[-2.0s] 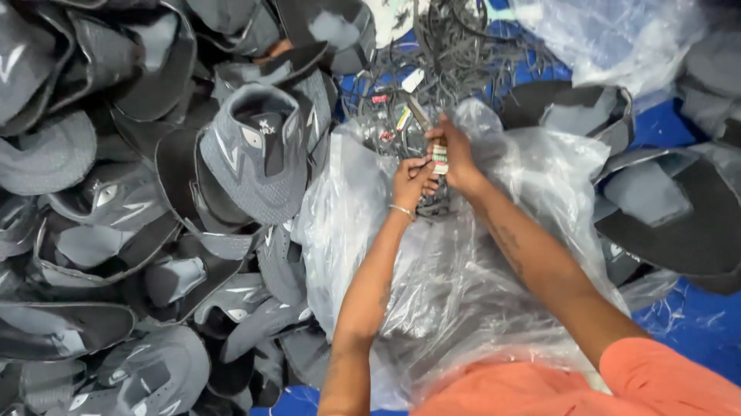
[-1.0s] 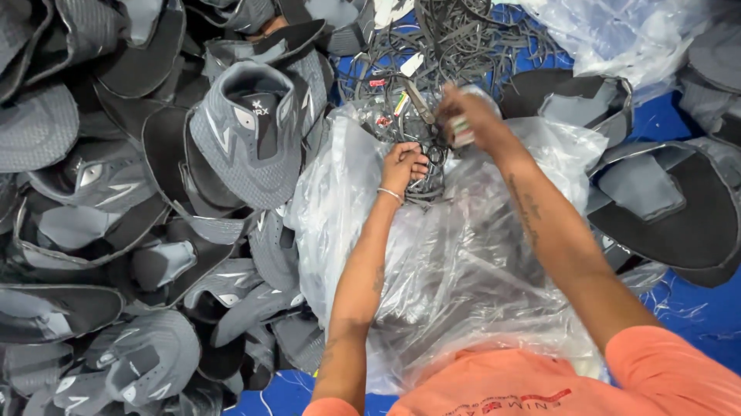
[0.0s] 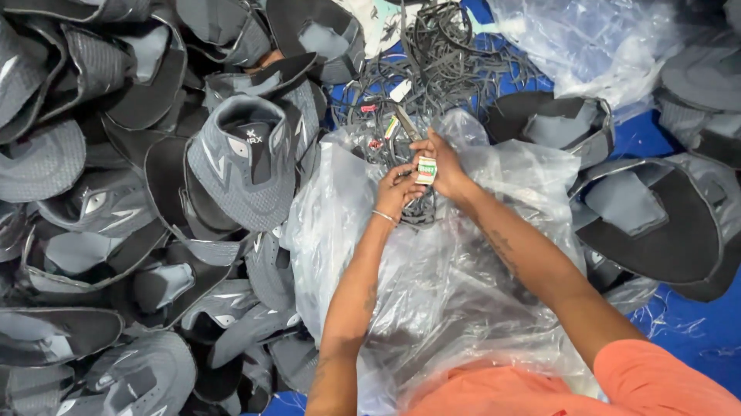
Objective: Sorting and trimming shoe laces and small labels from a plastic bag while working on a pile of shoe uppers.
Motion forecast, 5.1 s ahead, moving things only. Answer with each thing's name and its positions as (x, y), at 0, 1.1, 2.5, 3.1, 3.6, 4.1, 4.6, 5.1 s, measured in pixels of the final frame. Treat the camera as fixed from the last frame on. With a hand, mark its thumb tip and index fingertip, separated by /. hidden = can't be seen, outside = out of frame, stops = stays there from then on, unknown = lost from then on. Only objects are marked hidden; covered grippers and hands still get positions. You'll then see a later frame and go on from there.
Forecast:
small white and green sachet: (426, 171) (422, 164) (423, 163) (428, 160) (426, 161) (407, 163) (404, 163) (425, 164)
left hand: (415, 174)/(416, 167) (410, 174)/(406, 164) (423, 175)/(416, 157) (421, 173)/(415, 153) (416, 173)/(409, 152) (395, 172)/(398, 158) (396, 172)/(402, 161) (418, 173)/(411, 156)
right hand: (433, 128)/(414, 145) (439, 122)/(422, 141) (434, 138)/(410, 150) (435, 137)/(407, 149) (439, 137)/(403, 145) (447, 136)/(403, 145) (445, 136)/(404, 143) (430, 149)/(415, 153)

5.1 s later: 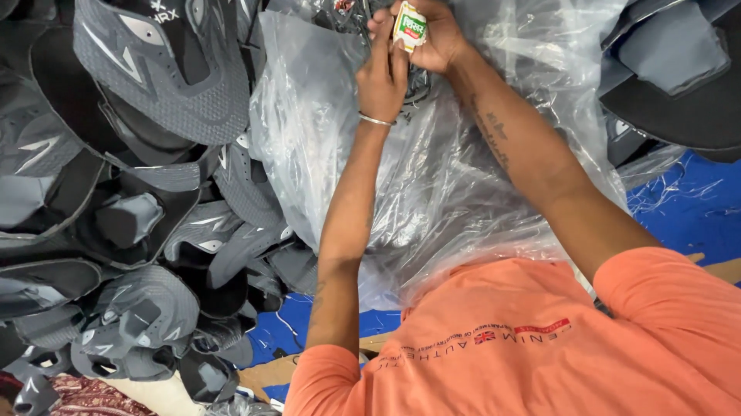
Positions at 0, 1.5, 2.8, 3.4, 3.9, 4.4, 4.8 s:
left hand: (400, 44)/(387, 19) (407, 52)/(383, 18) (378, 54)/(383, 53) (382, 52)/(388, 52) (403, 54)/(397, 41) (402, 54)/(387, 31) (419, 57)/(384, 20)
right hand: (415, 2)/(395, 12) outside/(398, 12) outside/(399, 11) outside/(399, 11) outside/(392, 20) stops

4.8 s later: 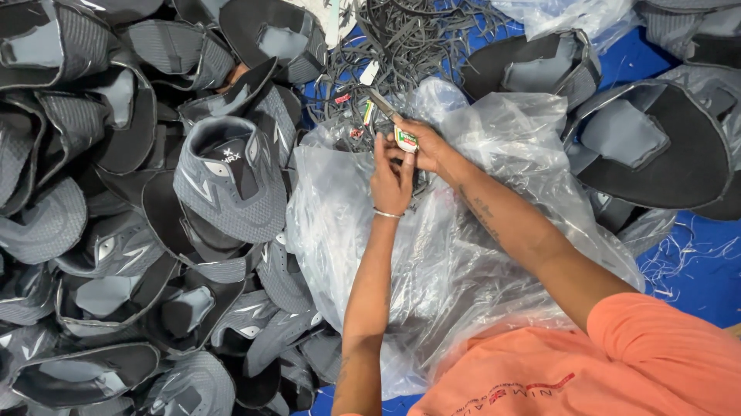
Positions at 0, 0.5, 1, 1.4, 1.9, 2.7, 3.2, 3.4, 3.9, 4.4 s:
small white and green sachet: (406, 140) (406, 141) (406, 143) (401, 146) (386, 162) (374, 154) (371, 158) (372, 160) (375, 160) (392, 171)
left hand: (411, 156)/(382, 134) (408, 156)/(383, 135) (406, 156)/(391, 136) (396, 157)/(388, 138) (388, 156)/(383, 146) (373, 156)/(375, 146) (382, 149)/(381, 164) (384, 150)/(380, 165) (386, 150)/(380, 166) (406, 165)/(397, 165)
right hand: (398, 118)/(396, 127) (398, 119)/(394, 127) (397, 122)/(392, 129) (399, 121)/(394, 129) (394, 144)/(389, 145) (397, 126)/(387, 136) (396, 128)/(386, 138) (395, 129)/(385, 139) (398, 128)/(388, 138) (409, 101)/(394, 105)

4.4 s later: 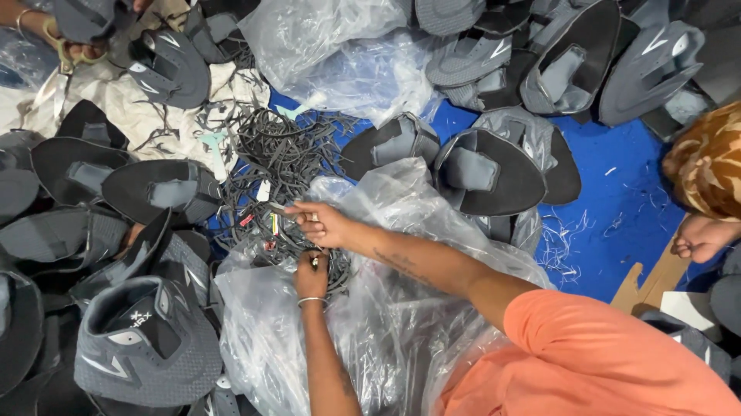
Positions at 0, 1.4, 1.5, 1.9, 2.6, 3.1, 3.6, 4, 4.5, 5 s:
small heap of pale granules: (315, 216) (287, 150) (290, 149) (302, 145) (341, 176) hidden hidden hidden hidden (366, 85)
right hand: (298, 202)/(288, 211) (276, 117)/(253, 131) (279, 117)/(257, 131) (294, 111)/(270, 122) (328, 149)/(309, 159) (325, 171)/(310, 183) (329, 172)/(314, 184) (329, 172)/(315, 183) (326, 174)/(312, 186) (358, 47)/(337, 41)

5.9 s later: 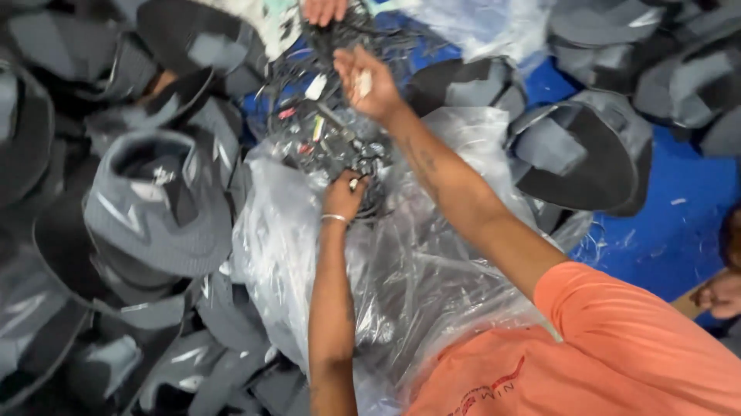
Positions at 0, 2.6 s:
small white and green sachet: (353, 184) (330, 173)
small heap of pale granules: (364, 83) (342, 73)
left hand: (364, 177)/(356, 175) (340, 167)/(325, 163)

